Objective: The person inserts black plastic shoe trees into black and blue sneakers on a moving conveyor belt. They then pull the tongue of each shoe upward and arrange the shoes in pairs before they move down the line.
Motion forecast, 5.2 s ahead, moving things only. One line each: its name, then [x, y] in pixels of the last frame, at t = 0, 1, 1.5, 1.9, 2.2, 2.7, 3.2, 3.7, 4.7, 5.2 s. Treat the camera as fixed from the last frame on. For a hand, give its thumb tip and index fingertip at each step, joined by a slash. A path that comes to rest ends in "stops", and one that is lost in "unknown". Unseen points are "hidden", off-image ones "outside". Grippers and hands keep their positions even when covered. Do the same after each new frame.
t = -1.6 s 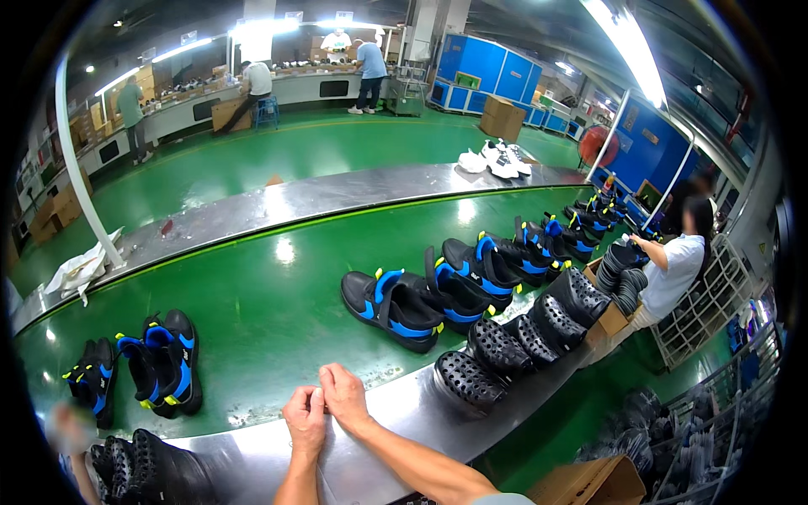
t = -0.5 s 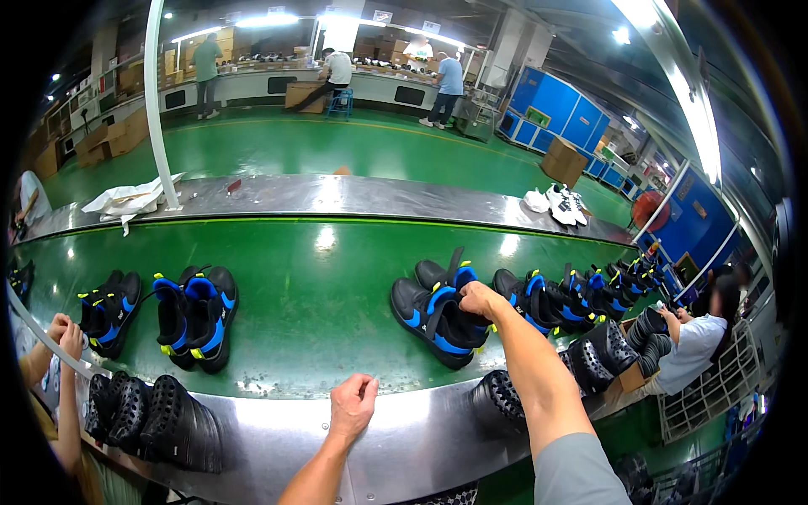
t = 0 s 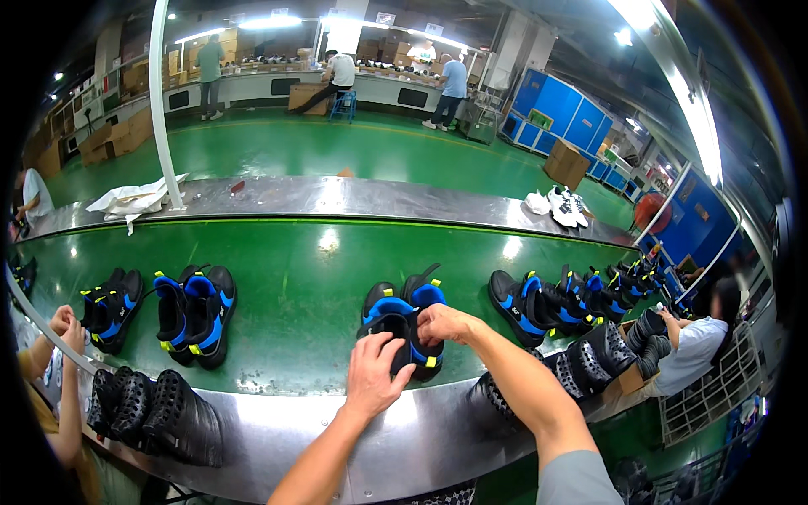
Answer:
black and blue sneaker: [384, 322] [373, 347] [381, 353] [371, 317] [377, 313] [366, 339] stops
black and blue sneaker: [424, 321] [414, 334] [412, 330] [412, 330] [412, 330] [401, 330] [413, 338] [406, 337] [407, 320] [407, 320]
black perforated plastic shoe tree: hidden hidden hidden [591, 362] [592, 364] [436, 346] [417, 324] hidden hidden hidden
black perforated plastic shoe tree: hidden hidden hidden hidden hidden hidden hidden hidden [100, 417] [84, 404]
left hand: [408, 365]/[401, 346] [394, 308]/[394, 291] [395, 316]/[393, 304] [385, 369]/[392, 354] [391, 359]/[398, 343] [396, 302]/[387, 289] [405, 310]/[397, 307] [401, 312]/[395, 311] [158, 438]/[153, 434] [103, 435]/[80, 423]
right hand: [420, 336]/[421, 337] [414, 292]/[420, 292] [476, 267]/[480, 262] [621, 327]/[625, 335] [595, 378]/[610, 383] [457, 353]/[478, 361] [414, 334]/[417, 333] [412, 329]/[416, 330] [396, 354]/[402, 343] [376, 361]/[378, 357]

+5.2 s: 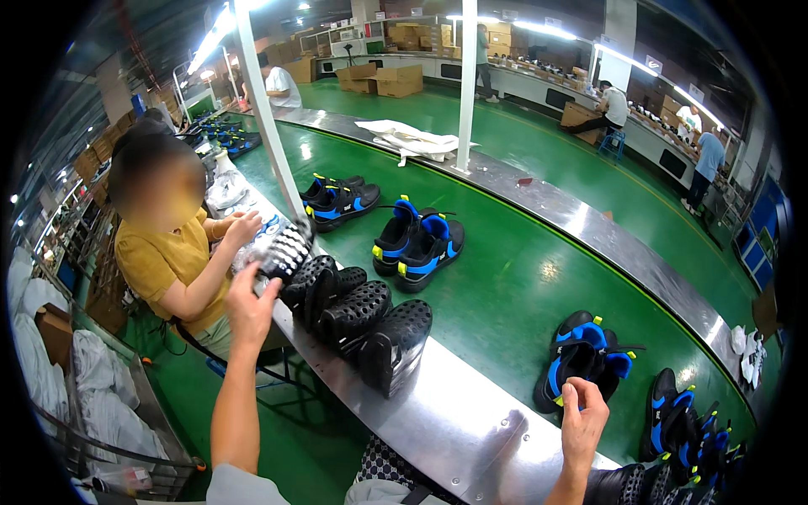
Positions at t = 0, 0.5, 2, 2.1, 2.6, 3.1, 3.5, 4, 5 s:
black and blue sneaker: [567, 360] [567, 360] [556, 360] [559, 360] [567, 367] [573, 374] [573, 379] [572, 377] [560, 367]
black and blue sneaker: [606, 369] [606, 369] [606, 369] [606, 369] [609, 378] [622, 389] stops
black perforated plastic shoe tree: [285, 254] [555, 422] [573, 356] hidden hidden hidden hidden hidden hidden
left hand: [280, 286]/[261, 263] [539, 438]/[548, 393] [572, 340]/[570, 336] [576, 343]/[574, 338] [565, 368]/[576, 338] [561, 377]/[570, 348] [568, 367]/[581, 361] [581, 362]/[592, 356] [546, 372]/[554, 347]
right hand: [568, 388]/[570, 386] [558, 430]/[536, 420] [556, 368]/[560, 370] [559, 364]/[560, 369] [576, 411]/[588, 408] [593, 373]/[590, 362] [593, 373]/[595, 359] [606, 372]/[605, 362] [594, 352]/[599, 340]

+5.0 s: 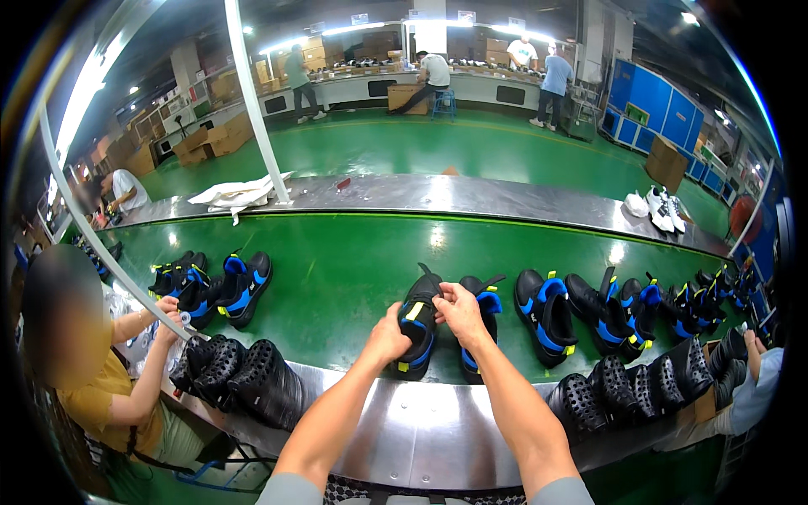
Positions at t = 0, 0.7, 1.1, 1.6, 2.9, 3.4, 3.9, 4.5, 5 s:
black and blue sneaker: [415, 327] [387, 380] [387, 395] [385, 411] [379, 320] [388, 313] stops
black and blue sneaker: [480, 326] [480, 326] [480, 326] [480, 326] [480, 326] [443, 333] [444, 326] stops
left hand: [405, 338]/[403, 313] [384, 378]/[400, 351] [388, 384]/[411, 365] [387, 395]/[416, 383] [374, 313]/[367, 308] [423, 322]/[417, 310] [428, 339]/[425, 337] [438, 326]/[445, 318] [434, 358]/[438, 350]
right hand: [435, 299]/[439, 286] [416, 367]/[420, 360] [416, 394]/[429, 389] [411, 413]/[425, 413] [460, 326]/[476, 293] [464, 322]/[445, 316] [446, 327]/[437, 313] [442, 339]/[454, 344] [438, 349]/[445, 341]

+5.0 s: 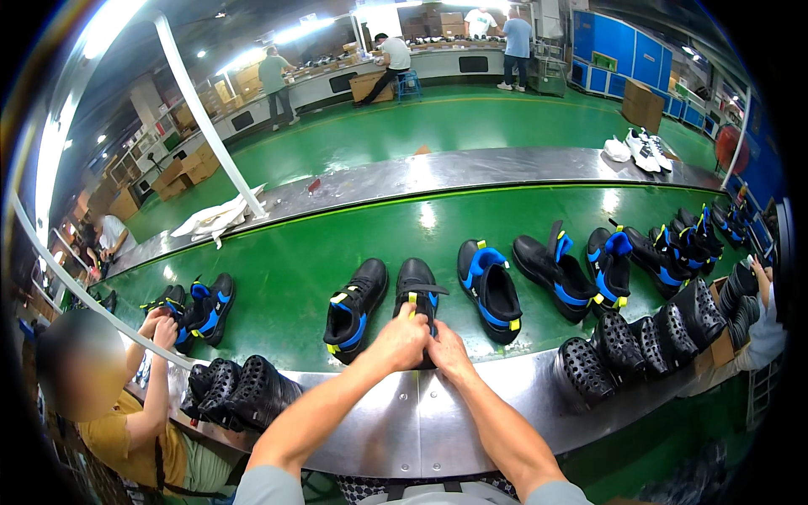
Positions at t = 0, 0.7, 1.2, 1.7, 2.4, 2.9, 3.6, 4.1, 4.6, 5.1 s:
black and blue sneaker: [418, 307] [409, 310] [402, 312] [390, 309] [368, 306] stops
black and blue sneaker: [489, 290] [489, 290] [489, 290] [489, 290] [481, 282] [463, 296] stops
black and blue sneaker: [553, 275] [553, 275] [553, 275] [553, 275] [525, 274] [516, 293] [516, 293] [501, 295] stops
black perforated plastic shoe tree: hidden hidden hidden hidden [706, 309] [708, 312] [630, 270] [512, 298] hidden hidden
left hand: [418, 344]/[420, 335] [410, 341]/[402, 342] [397, 339]/[390, 340] [393, 338]/[385, 336] [491, 330]/[498, 314] [466, 330]/[469, 318] [492, 279]/[490, 253] [492, 272]/[489, 269] [493, 271]/[490, 270] [504, 276]/[495, 261]
right hand: [421, 333]/[430, 323] [428, 278]/[430, 292] [414, 311]/[419, 327] [408, 321]/[414, 330] [519, 289]/[522, 285] [700, 264]/[709, 274] [643, 299]/[647, 310] [518, 300]/[541, 312] [507, 296]/[508, 290] [503, 282]/[511, 280]

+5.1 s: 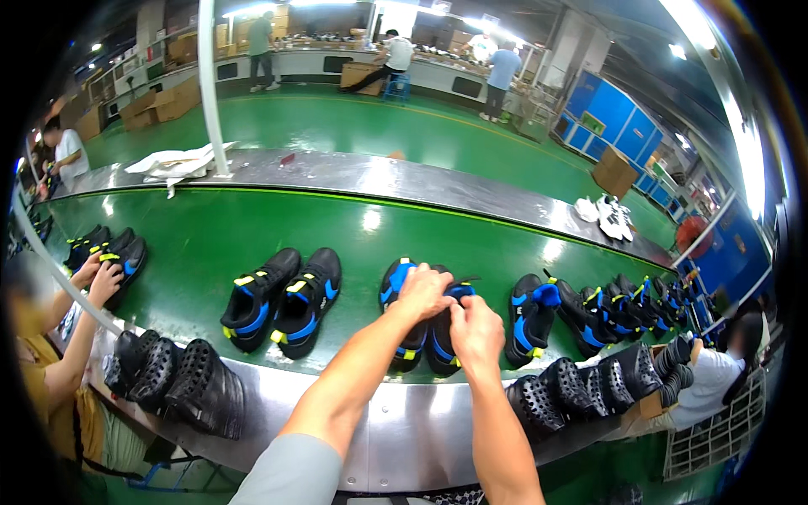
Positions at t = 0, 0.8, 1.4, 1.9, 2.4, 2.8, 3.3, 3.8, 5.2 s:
black and blue sneaker: [403, 316] [403, 316] [403, 316] [403, 316] [397, 313] [395, 315] [383, 310] [383, 311] [374, 310]
black perforated plastic shoe tree: hidden [117, 367] [141, 348] [385, 393] [414, 336] [404, 318] hidden hidden hidden
left hand: [452, 302]/[446, 285] [106, 387]/[91, 378] [164, 420]/[126, 402] [395, 355]/[395, 329] [379, 304]/[368, 297] [384, 316]/[376, 320] [393, 261]/[387, 244] [387, 285]/[384, 279] [414, 394]/[423, 386]
right hand: [454, 310]/[461, 310] [397, 344]/[397, 343] [362, 373]/[352, 359] [402, 406]/[406, 400] [432, 354]/[452, 360] [416, 328]/[437, 325] [380, 321]/[396, 324] [384, 307]/[386, 310] [519, 326]/[530, 332]

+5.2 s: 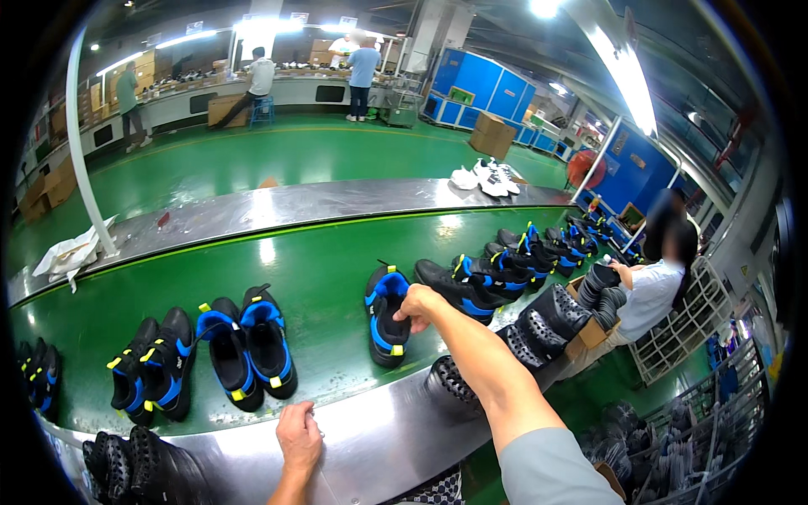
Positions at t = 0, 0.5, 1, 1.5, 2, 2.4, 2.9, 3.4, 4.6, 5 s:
black and blue sneaker: [388, 314] [423, 302] [428, 304] [353, 311] [353, 310] [353, 310] [353, 310] [353, 310] [346, 316] [339, 321]
black and blue sneaker: [457, 289] [448, 280] [445, 284] [391, 315] [389, 312] [389, 312] [385, 322] [386, 322] [381, 312] [377, 323]
black perforated plastic shoe tree: [563, 307] [563, 307] [563, 307] [563, 307] [563, 307] [554, 311] [425, 324] [391, 317] hidden hidden
left hand: [307, 417]/[310, 408] [308, 419]/[313, 410] [315, 419]/[319, 411] [319, 416]/[325, 408] [319, 414]/[324, 407] [322, 409]/[326, 403] [387, 295]/[388, 253] [374, 286]/[381, 275] [371, 358]/[355, 348] [373, 303]/[360, 303]
right hand: [393, 319]/[409, 321] [445, 288]/[450, 283] [445, 297]/[457, 285] [376, 302]/[385, 299] [566, 287]/[577, 298] [556, 330]/[574, 333] [440, 323]/[457, 339] [400, 320]/[416, 323] [383, 349]/[393, 334] [393, 332]/[399, 321]

